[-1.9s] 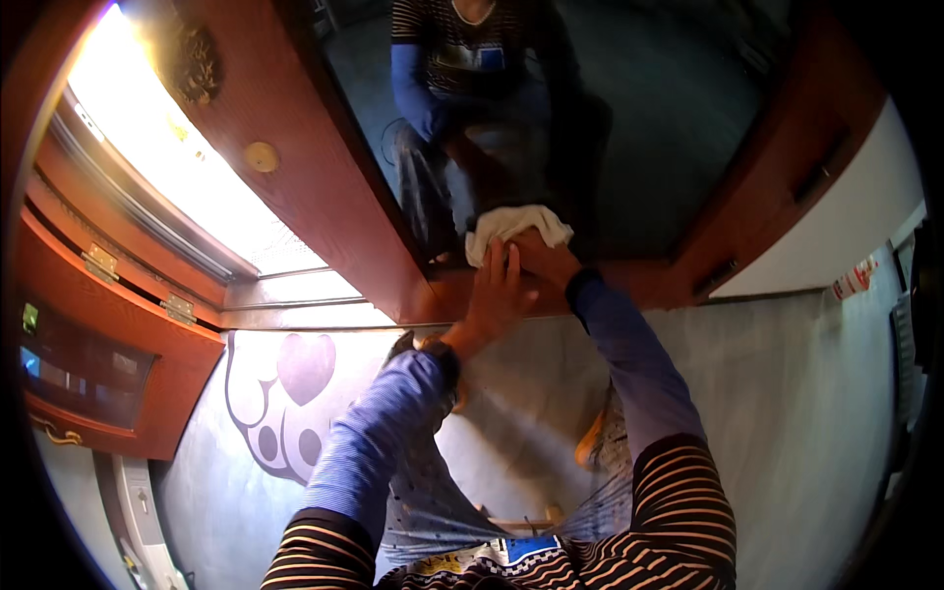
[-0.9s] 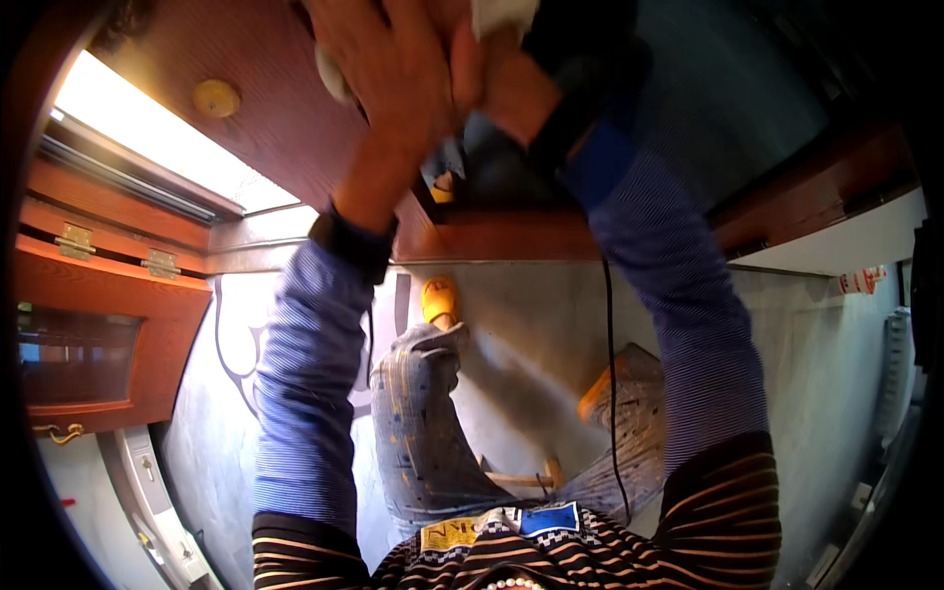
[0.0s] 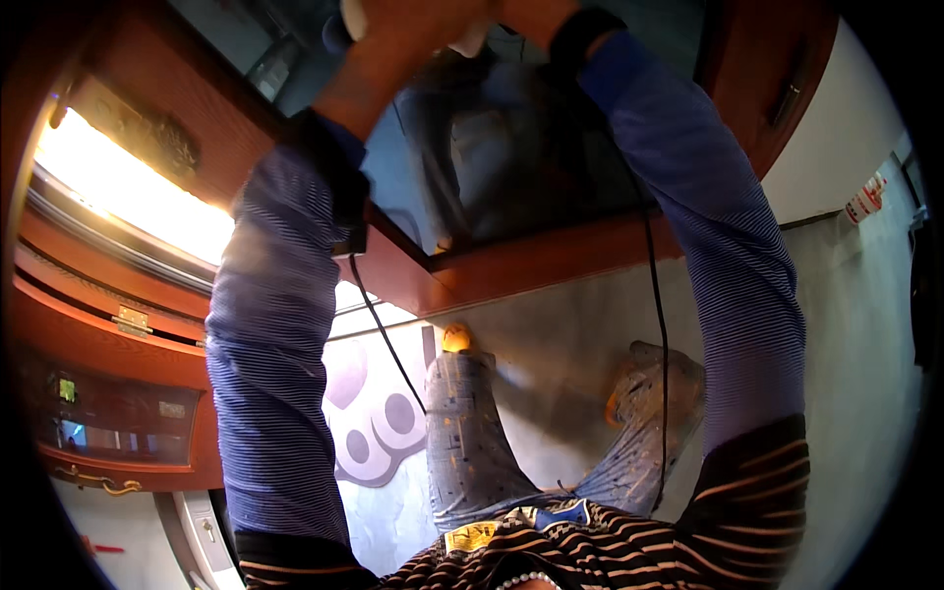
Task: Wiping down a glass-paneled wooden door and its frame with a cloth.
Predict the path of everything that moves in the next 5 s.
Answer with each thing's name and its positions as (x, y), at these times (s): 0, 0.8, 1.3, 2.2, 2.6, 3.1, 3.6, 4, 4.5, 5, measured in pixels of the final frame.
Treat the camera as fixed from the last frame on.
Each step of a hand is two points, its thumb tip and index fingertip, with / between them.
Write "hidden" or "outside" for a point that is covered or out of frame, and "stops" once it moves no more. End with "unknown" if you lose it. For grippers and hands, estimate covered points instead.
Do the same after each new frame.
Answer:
white cloth: (420, 12) (467, 191) (477, 119) (518, 205) (528, 199) (551, 18) (583, 189) (592, 221) outside (660, 108)
left hand: outside (498, 227)/(461, 188) (524, 153)/(477, 101) (530, 246)/(519, 206) (541, 244)/(539, 202) (614, 28)/outside (593, 225)/(605, 193) (599, 258)/(612, 222) outside (665, 155)/(678, 103)
right hand: outside (460, 214)/(450, 190) (467, 140)/(452, 118) (512, 221)/(508, 196) (512, 221)/(514, 197) (550, 12)/outside (558, 192)/(570, 169) (562, 216)/(572, 195) outside (625, 110)/(639, 94)

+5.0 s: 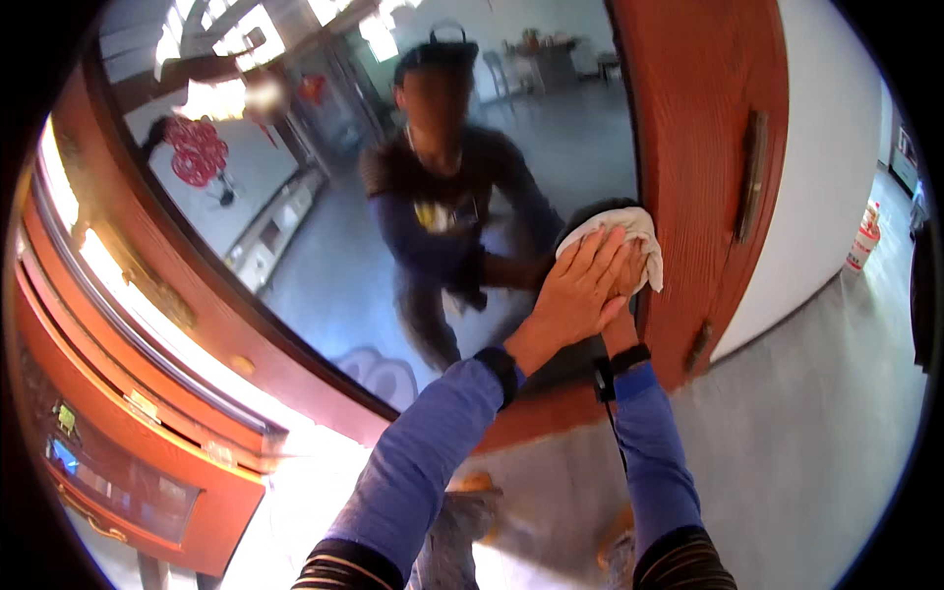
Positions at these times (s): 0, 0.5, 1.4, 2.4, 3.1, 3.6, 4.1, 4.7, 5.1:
white cloth: (615, 243) (604, 350) (484, 437) (594, 428) (605, 349) (436, 412) (600, 277) (469, 327) (397, 352)
left hand: (622, 295)/(626, 237) (601, 374)/(617, 347) (410, 445)/(411, 422) (596, 520)/(601, 491) (509, 508)/(512, 481) (455, 435)/(414, 417) (569, 393)/(534, 341) (428, 408)/(384, 379) (433, 394)/(389, 370)
right hand: (583, 252)/(598, 231) (552, 378)/(563, 362) (495, 442)/(495, 413) (575, 459)/(590, 435) (578, 345)/(587, 330) (430, 416)/(414, 408) (582, 304)/(583, 286) (434, 369)/(430, 350) (400, 390)/(391, 378)

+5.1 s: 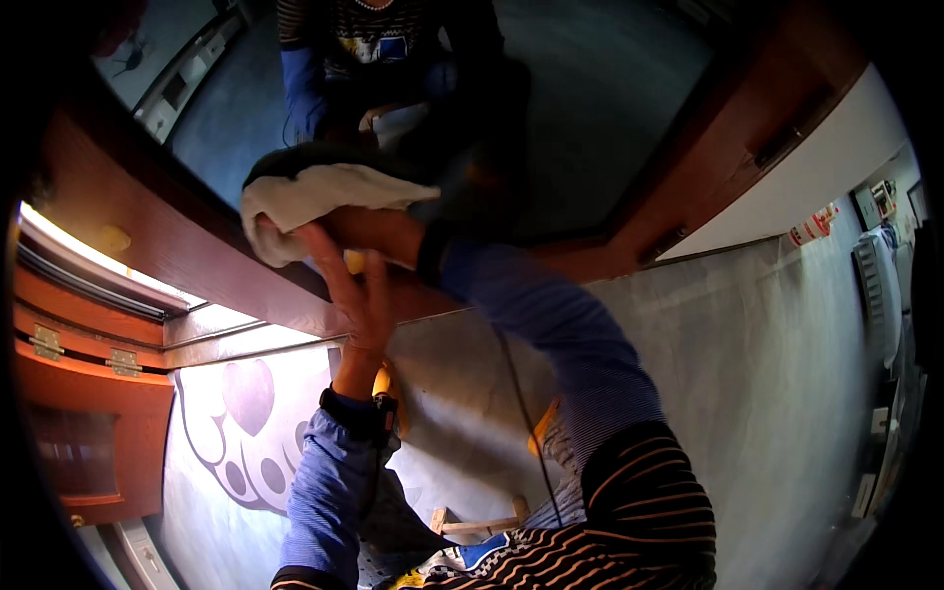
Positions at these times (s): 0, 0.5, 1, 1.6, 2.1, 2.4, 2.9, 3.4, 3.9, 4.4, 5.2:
white cloth: (317, 199) (676, 147) (298, 195) (605, 106) (647, 185) (586, 248) (522, 257) (328, 305) (288, 232) (274, 44) (244, 271)
left hand: (374, 250)/(317, 217) (423, 288)/(394, 244) (329, 280)/(306, 255) (404, 270)/(393, 234) (457, 295)/(463, 267) (462, 330)/(469, 301) (445, 356)/(456, 325) (403, 351)/(408, 324) (264, 331)/(228, 311) (235, 338)/(232, 333) (272, 297)/(255, 283)
right hand: (319, 249)/(308, 233) (630, 157)/(654, 141) (280, 221)/(266, 179) (565, 108)/(571, 74) (615, 182)/(633, 152) (576, 253)/(588, 231) (485, 270)/(497, 253) (354, 290)/(334, 286) (302, 210)/(292, 181) (218, 134)/(214, 120) (249, 296)/(253, 284)

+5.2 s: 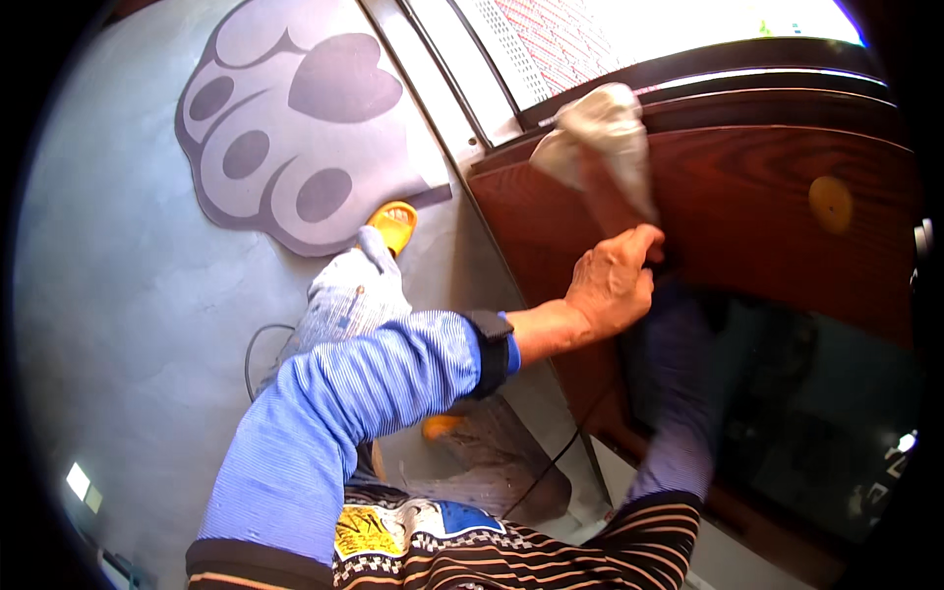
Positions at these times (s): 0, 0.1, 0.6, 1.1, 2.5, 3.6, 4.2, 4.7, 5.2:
white cloth: (597, 140) (668, 128) (504, 173) hidden (610, 416) (613, 410) (717, 486) (651, 435) (646, 366)
left hand: (636, 263)/(645, 232) (629, 257)/(644, 229) (643, 283)/(665, 257) (638, 272)/(652, 240) (612, 305)/(625, 282) (641, 238)/(699, 201) (621, 233)/(672, 173) (597, 240)/(625, 197) (562, 312)/(574, 296)
right hand: (567, 146)/(576, 145) (620, 129)/(629, 130) (464, 168)/(472, 161) (453, 195)/(457, 183) (625, 409)/(628, 418) (610, 428)/(615, 422) (722, 482)/(730, 482) (665, 421)/(665, 422) (674, 357)/(671, 345)

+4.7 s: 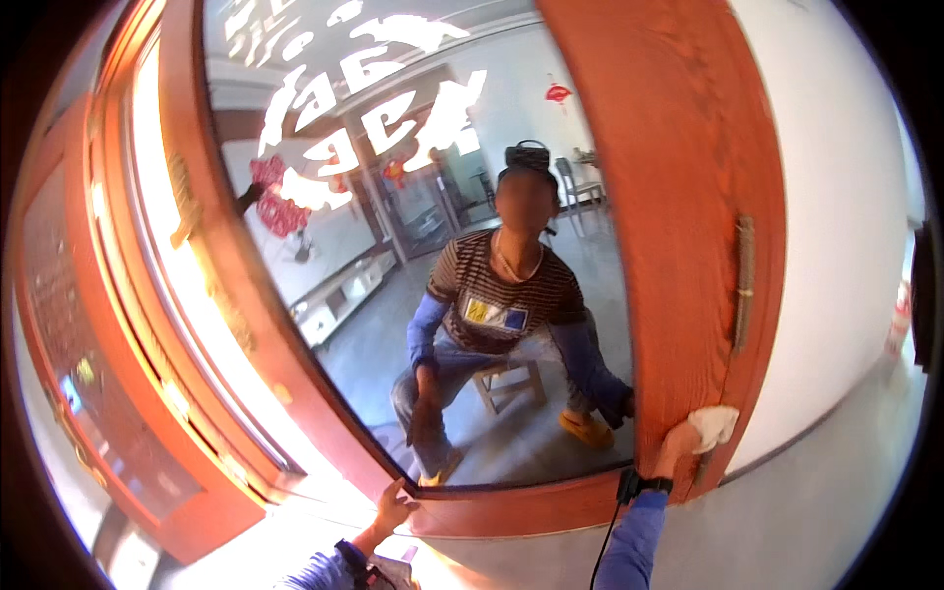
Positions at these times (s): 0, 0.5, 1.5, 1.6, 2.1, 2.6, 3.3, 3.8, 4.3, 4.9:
white cloth: (712, 428) (553, 478) (463, 584) (471, 572) (500, 589) outside hidden hidden hidden hidden
left hand: (416, 503)/(400, 478) (419, 544)/(425, 532) (463, 581)/(482, 575) (468, 559)/(492, 571) (492, 531)/(502, 543) (701, 562)/(712, 578) unknown
right hand: (692, 413)/(699, 409) (547, 449)/(542, 449) (491, 565)/(473, 561) (506, 561)/(481, 555) outside unknown

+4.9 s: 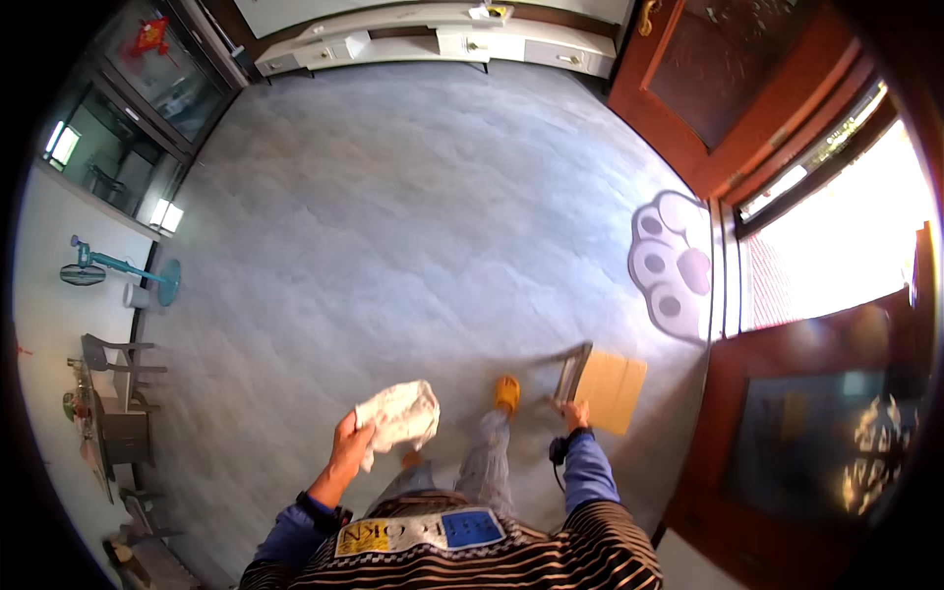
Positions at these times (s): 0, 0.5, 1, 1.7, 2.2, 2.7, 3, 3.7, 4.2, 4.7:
white cloth: (398, 416) (391, 385) (355, 318) (231, 170) (194, 145) (180, 103) (181, 97) (174, 85) stops
small wooden chair: (602, 389) (575, 398) (578, 343) (428, 179) (369, 134) (324, 100) (298, 97) (245, 96) (222, 114) (231, 116)
left hand: (357, 426)/(360, 410) (366, 392)/(366, 382) (343, 311)/(344, 303) (224, 163)/(226, 162) (187, 143)/(189, 142) (176, 105)/(176, 105) (179, 95)/(180, 95) (173, 83)/(173, 86) (168, 88)/(166, 93) (168, 90)/(167, 96)
right hand: (541, 397)/(546, 400) (548, 402)/(549, 404) (594, 344)/(595, 344) (422, 146)/(428, 147) (347, 94)/(352, 93) (303, 62)/(306, 59) (274, 63)/(277, 62) (225, 69)/(226, 72) (213, 92)/(214, 93) (226, 96)/(228, 97)

